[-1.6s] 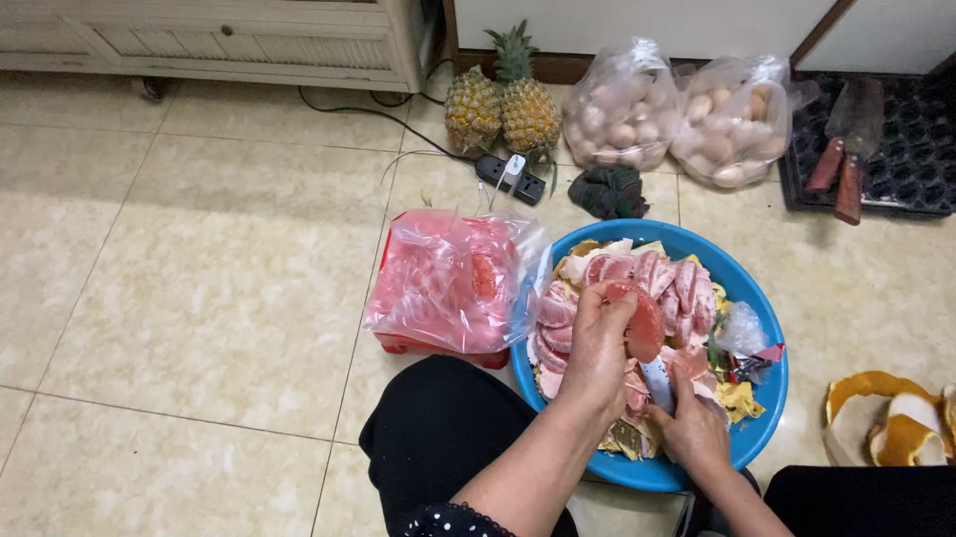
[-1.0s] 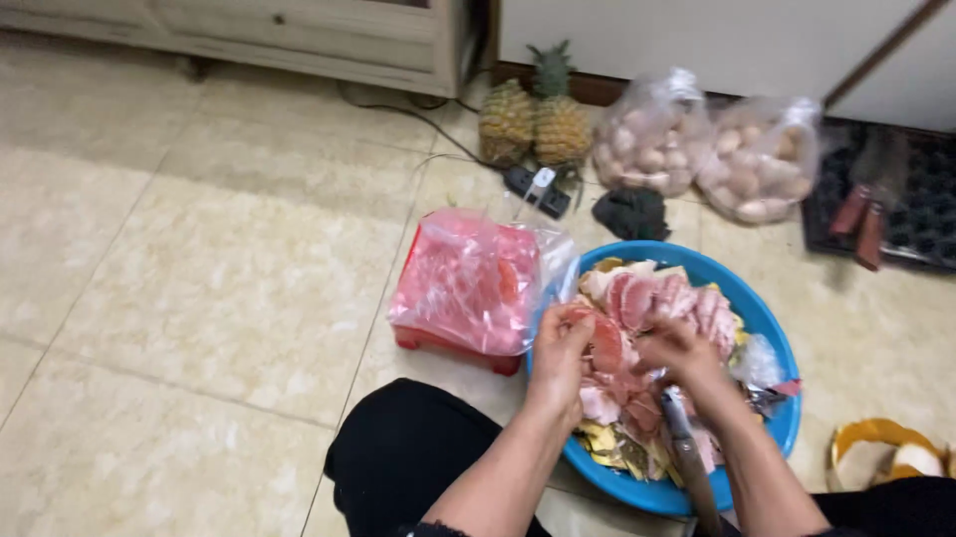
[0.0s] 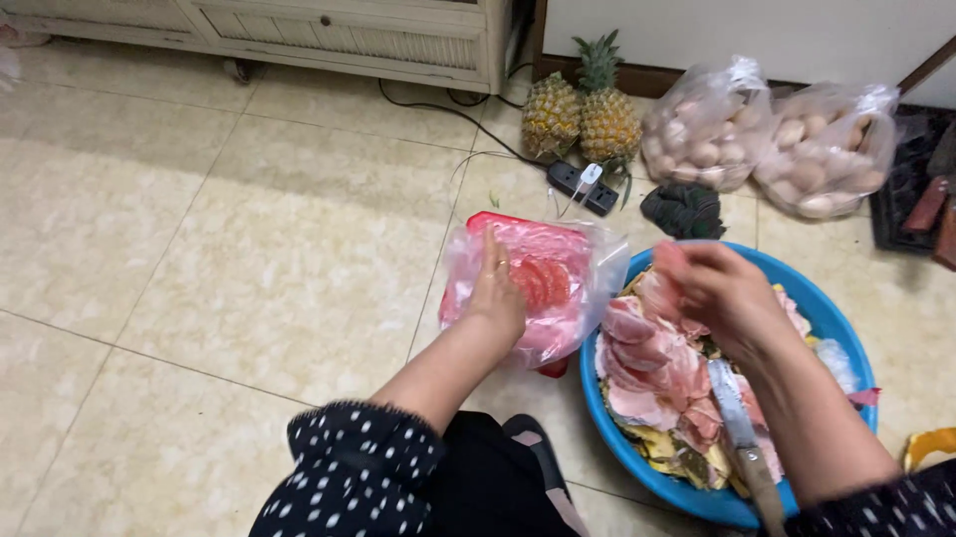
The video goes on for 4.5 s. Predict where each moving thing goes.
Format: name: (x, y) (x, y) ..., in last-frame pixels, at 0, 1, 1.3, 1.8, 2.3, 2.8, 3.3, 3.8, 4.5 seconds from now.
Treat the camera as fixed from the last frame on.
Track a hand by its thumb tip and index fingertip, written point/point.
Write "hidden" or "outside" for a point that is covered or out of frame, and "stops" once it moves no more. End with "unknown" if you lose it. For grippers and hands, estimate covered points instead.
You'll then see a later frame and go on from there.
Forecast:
peeled pink pomelo segment: (671, 272) (492, 285) (498, 278) hidden hidden hidden hidden (526, 278) (526, 278)
left hand: (514, 313)/(496, 302) (474, 338)/(469, 332) (490, 318)/(491, 298) (486, 335)/(474, 318) (486, 340)/(467, 314) (493, 337)/(467, 313) (490, 328)/(472, 302) (477, 331)/(470, 314) (566, 296)/(529, 271)
right hand: (677, 264)/(668, 255) (485, 286)/(492, 275) (505, 280)/(501, 265) (483, 279)/(487, 278) (493, 281)/(491, 272) (501, 301)/(485, 289) (508, 297)/(495, 284) (556, 274)/(558, 241) (740, 463)/(784, 424)

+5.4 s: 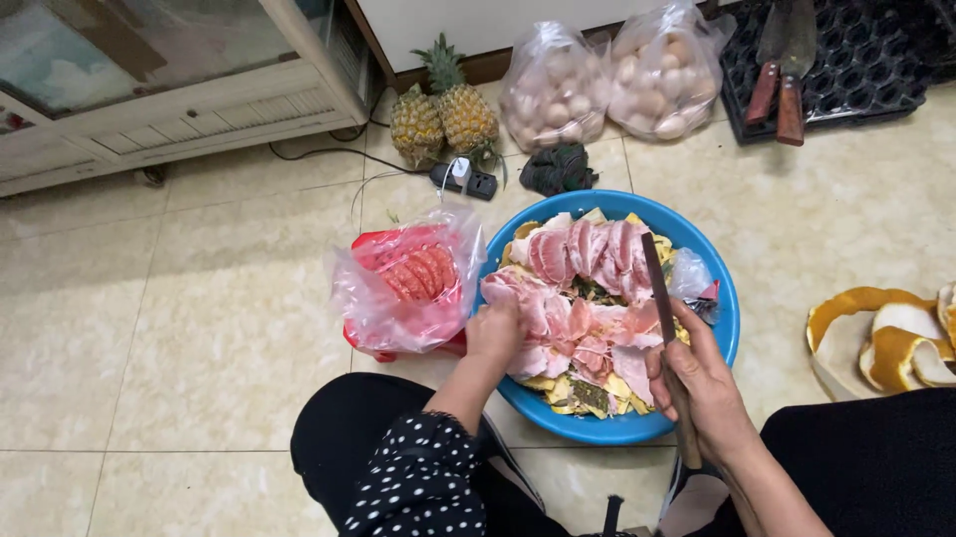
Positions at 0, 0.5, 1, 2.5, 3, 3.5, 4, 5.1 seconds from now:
knife with wooden handle: (669, 340) (638, 374) (593, 394) (565, 335) (636, 315) (589, 393) (578, 391) (586, 367)
pink pomelo segment with membrane: (503, 291) (525, 302) (525, 304) (554, 331) (558, 339) (538, 319) (539, 316) (546, 325)
left hand: (519, 319)/(507, 304) (503, 283)/(510, 279) (493, 273)/(511, 272) (537, 299)/(541, 299) (539, 300)/(558, 297) (511, 287)/(527, 279) (510, 287)/(529, 282) (521, 291)/(538, 281)
right hand: (674, 342)/(670, 301) (636, 369)/(616, 324) (605, 426)/(603, 360) (598, 355)/(577, 328) (653, 310)/(631, 276) (611, 426)/(602, 353) (599, 425)/(587, 353) (608, 406)/(603, 334)

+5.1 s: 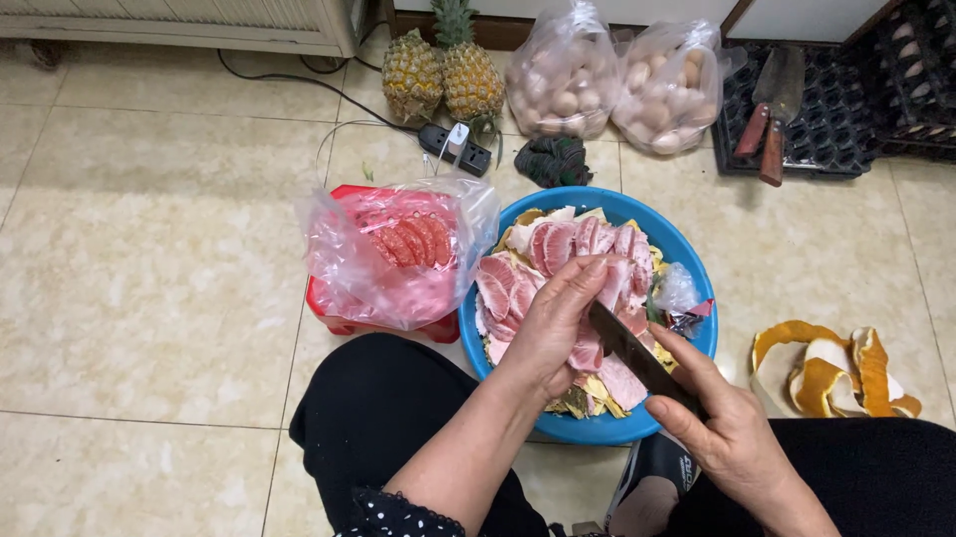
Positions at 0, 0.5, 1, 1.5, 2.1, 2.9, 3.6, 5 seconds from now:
knife with wooden handle: (645, 365) (635, 350) (636, 324) (701, 324) (678, 308) (641, 329) hidden (630, 399)
pink pomelo segment with membrane: (600, 310) (604, 317) (608, 329) (614, 335) (608, 329) (617, 332) (607, 320) (626, 332)
left hand: (598, 269)/(615, 262) (603, 278)/(617, 273) (615, 283)/(637, 270) (621, 289)/(643, 281) (611, 283)/(630, 278) (601, 284)/(614, 273) (596, 277)/(606, 270) (636, 290)/(645, 269)
right hand: (652, 408)/(656, 332) (634, 388)/(637, 315) (656, 366)/(638, 315) (708, 313)/(679, 270) (689, 318)/(672, 283) (643, 346)/(632, 288) (585, 376)/(611, 407) (675, 313)/(669, 305)

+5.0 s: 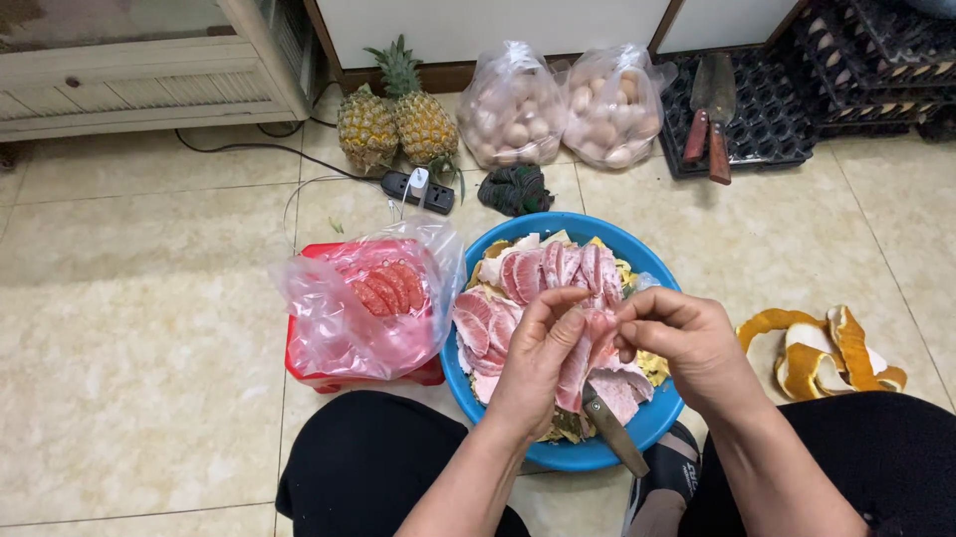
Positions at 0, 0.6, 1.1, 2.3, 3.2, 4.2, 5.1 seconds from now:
pink pomelo segment with membrane: (581, 355) (591, 341) (570, 330) (560, 329) (560, 328) (559, 327) (572, 348)
left hand: (580, 316)/(589, 293) (588, 317)/(597, 298) (556, 297)/(570, 281) (557, 297)/(545, 283) (571, 305)/(546, 283) (536, 291)/(550, 286) (562, 306)/(576, 299)
right hand: (625, 330)/(619, 322) (614, 330)/(605, 317) (602, 321)/(601, 301) (577, 353)/(577, 348) (581, 367)/(576, 357) (597, 329)/(596, 335) (619, 303)/(624, 303)

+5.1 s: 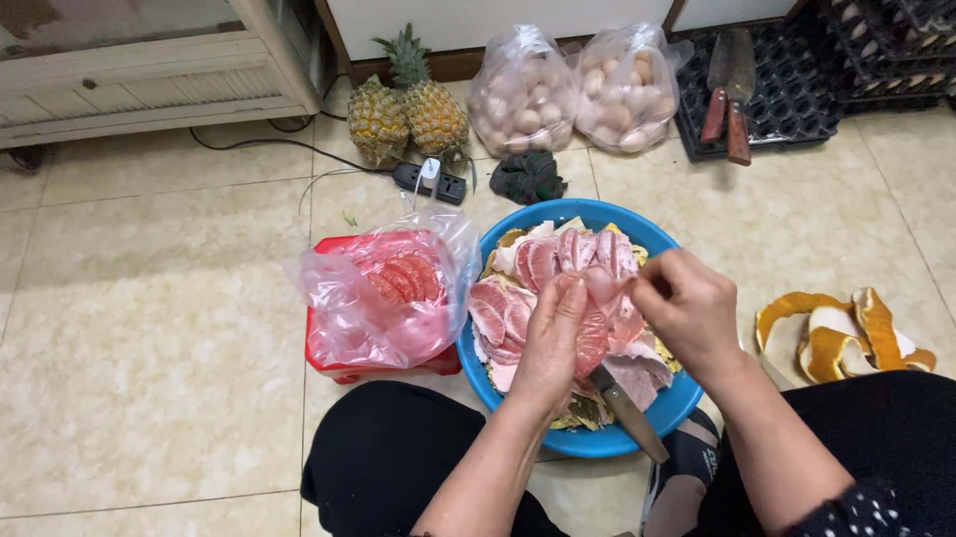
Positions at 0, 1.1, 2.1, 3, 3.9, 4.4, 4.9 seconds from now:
pink pomelo segment with membrane: (587, 328) (583, 324) (528, 297) (567, 302) (574, 289) (585, 302) (590, 308)
left hand: (576, 286)/(590, 278) (558, 280)/(573, 268) (495, 260)/(510, 242) (569, 275)/(549, 248) (566, 275)/(539, 256) (576, 279)/(571, 256) (580, 287)/(577, 259)
right hand: (635, 283)/(640, 283) (635, 294)/(645, 284) (641, 333)/(633, 317) (600, 308)/(604, 307) (606, 295)/(603, 281) (615, 288)/(620, 256) (599, 293)/(600, 268)

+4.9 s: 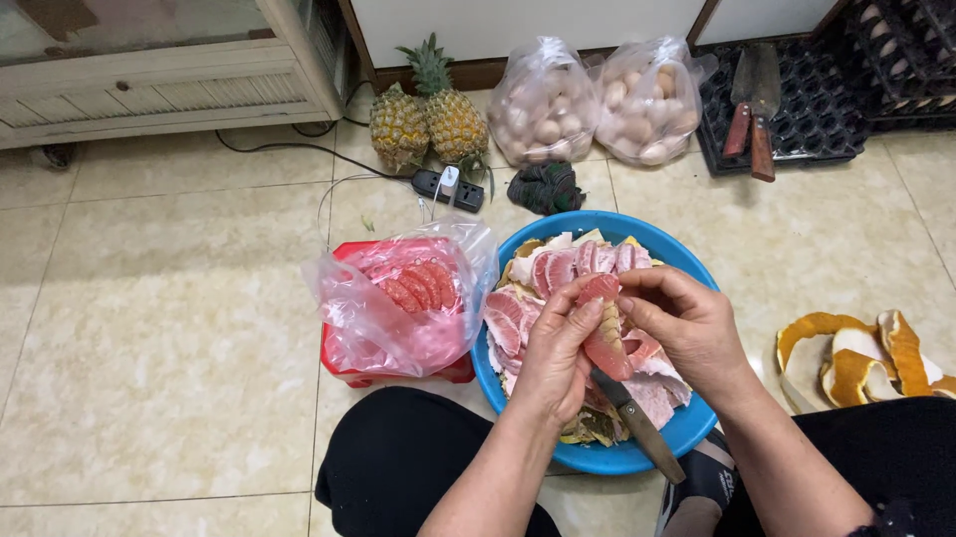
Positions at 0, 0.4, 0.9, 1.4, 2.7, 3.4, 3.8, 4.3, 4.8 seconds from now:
pink pomelo segment with membrane: (603, 325) (606, 329) (610, 335) (615, 341) (603, 324) (613, 340) (585, 329) (565, 315) (594, 327)
left hand: (594, 303)/(591, 274) (601, 304)/(596, 273) (607, 308)/(603, 280) (612, 314)/(609, 286) (626, 330)/(614, 284) (617, 331)/(620, 298) (569, 291)/(573, 264) (538, 293)/(547, 274) (574, 284)/(598, 276)
right hand: (613, 309)/(614, 284) (620, 310)/(619, 286) (627, 315)/(624, 291) (647, 303)/(635, 293) (632, 319)/(630, 305) (639, 318)/(637, 311) (603, 347)/(604, 344) (568, 353)/(581, 354) (643, 302)/(648, 304)

